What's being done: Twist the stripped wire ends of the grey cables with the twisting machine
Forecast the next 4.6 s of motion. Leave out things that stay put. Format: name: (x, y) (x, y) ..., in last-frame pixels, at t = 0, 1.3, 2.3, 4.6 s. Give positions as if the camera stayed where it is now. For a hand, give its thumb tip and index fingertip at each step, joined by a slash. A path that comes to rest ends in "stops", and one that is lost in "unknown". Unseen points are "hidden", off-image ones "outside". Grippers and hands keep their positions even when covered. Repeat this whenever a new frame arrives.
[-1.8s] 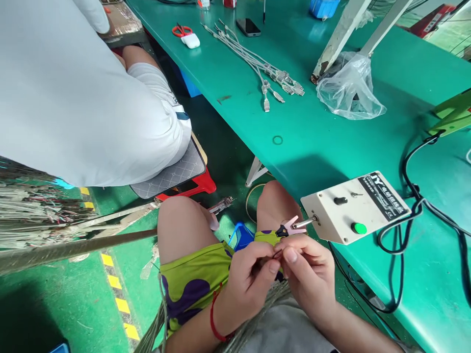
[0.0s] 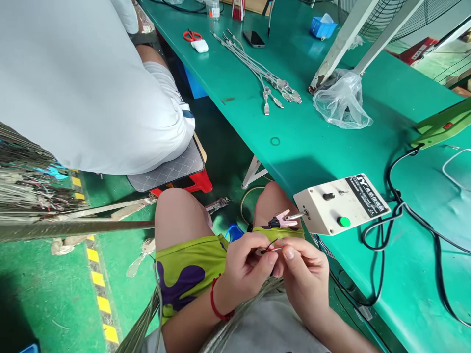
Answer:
grey cable with stripped wire ends: (266, 251) (256, 227) (253, 227) (243, 234)
left hand: (275, 254)/(272, 254) (261, 228)/(261, 230) (257, 226)/(257, 231) (246, 232)/(247, 237)
right hand: (284, 248)/(277, 247) (280, 224)/(272, 230) (297, 220)/(277, 206) unknown

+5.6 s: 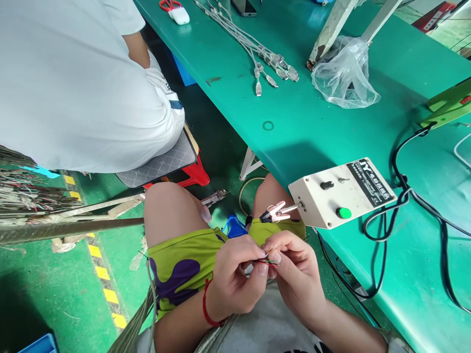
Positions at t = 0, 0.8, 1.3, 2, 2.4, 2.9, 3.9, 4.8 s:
grey cable with stripped wire ends: (262, 261) (263, 254) (263, 253) (258, 246) (248, 234) (241, 225) (244, 224) (245, 226)
left hand: (267, 263)/(266, 261) (266, 260)/(269, 255) (267, 258)/(268, 257) (263, 250)/(263, 249) (256, 234)/(255, 238) (250, 221)/(250, 227) (254, 220)/(254, 225) (253, 223)/(254, 226)
right hand: (269, 252)/(267, 253) (267, 253)/(270, 253) (271, 247)/(270, 253) (270, 239)/(266, 243) (283, 214)/(261, 235) (287, 212)/(270, 197) (287, 207)/(268, 200) (310, 294)/(292, 251)

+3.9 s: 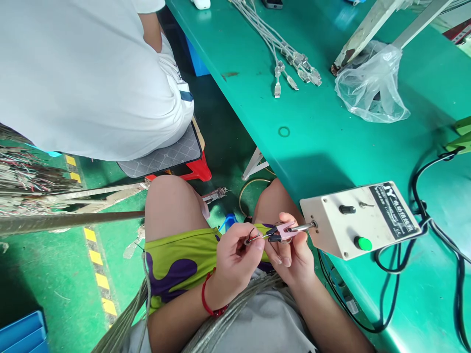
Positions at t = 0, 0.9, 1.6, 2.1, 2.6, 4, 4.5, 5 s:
grey cable with stripped wire ends: (250, 240) (250, 241) (250, 239) (265, 286) (266, 280) (278, 291) (280, 296) (275, 297)
left hand: (262, 237)/(260, 242) (259, 240)/(260, 242) (254, 241)/(251, 242) (269, 285)/(269, 286) (274, 286)/(273, 286) (278, 288)/(282, 296) (275, 286)/(283, 301) (278, 313)/(275, 298)
right hand: (301, 229)/(279, 217) (318, 332)/(301, 278) (372, 297)/(364, 262) (275, 289)/(269, 288) (287, 272)/(273, 306) (280, 288)/(281, 286) (276, 297)/(279, 290) (273, 300)/(278, 293)

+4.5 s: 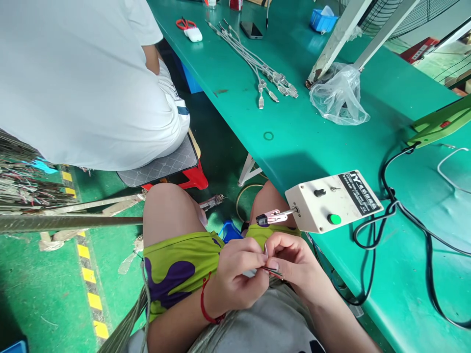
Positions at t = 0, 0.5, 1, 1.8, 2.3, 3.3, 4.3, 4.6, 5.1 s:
grey cable with stripped wire ends: (268, 267) (264, 268) (266, 256) (267, 260) (263, 257) (268, 259) stops
left hand: (265, 262)/(270, 268) (266, 277)/(264, 268) (263, 262)/(270, 260) (264, 264)/(263, 266) (260, 262)/(262, 264) (263, 264)/(266, 265) (266, 267)/(266, 267) (266, 265)/(268, 267) (267, 262)/(267, 259)
right hand: (264, 266)/(268, 262) (262, 269)/(267, 266) (263, 261)/(266, 258) (267, 256)/(271, 260) (267, 251)/(264, 253) (274, 257)/(269, 256) (275, 257)/(270, 259) (279, 251)/(273, 257) (274, 247)/(268, 258)

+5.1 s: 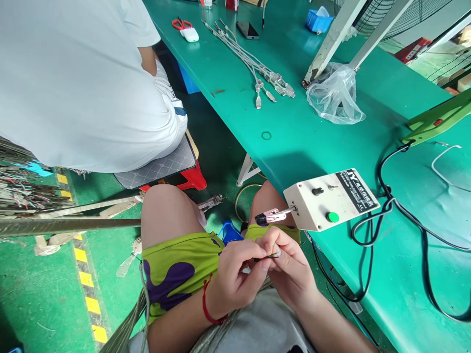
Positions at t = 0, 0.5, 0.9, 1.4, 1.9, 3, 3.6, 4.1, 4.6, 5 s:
grey cable with stripped wire ends: (268, 257) (265, 256) (267, 257) (267, 257) (265, 258) (261, 257) (269, 263) (272, 271) stops
left hand: (267, 261)/(266, 258) (264, 260)/(264, 258) (268, 260)/(267, 259) (267, 260)/(267, 258) (265, 265)/(263, 257) (263, 266)/(262, 258) (269, 268)/(269, 265) (272, 274)/(271, 273) (271, 278)/(274, 279) (269, 276)/(270, 275)
right hand: (273, 246)/(268, 257) (269, 255)/(266, 253) (274, 249)/(270, 253) (273, 250)/(265, 248) (276, 254)/(276, 257) (265, 257)/(265, 257) (270, 253)/(267, 255) (271, 252)/(268, 258) (270, 247)/(266, 259) (265, 242)/(260, 254)

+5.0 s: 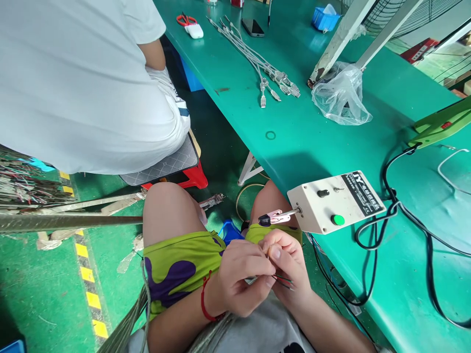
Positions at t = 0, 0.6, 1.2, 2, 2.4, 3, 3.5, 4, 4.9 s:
grey cable with stripped wire ends: (274, 275) (265, 257) (257, 252) (257, 243) (259, 243) (254, 239) (246, 235) (241, 223) (247, 224)
left hand: (273, 278)/(274, 277) (265, 260)/(264, 261) (260, 255)/(256, 257) (255, 248)/(261, 250) (259, 248)/(266, 250) (255, 243)/(258, 246) (251, 234)/(251, 241) (246, 221)/(245, 227) (252, 223)/(252, 229)
right hand: (270, 244)/(263, 255) (263, 256)/(262, 254) (260, 250)/(259, 243) (257, 246)/(258, 244) (266, 245)/(267, 243) (263, 239)/(263, 236) (282, 217)/(274, 247) (289, 212)/(266, 208) (294, 221)/(264, 229)

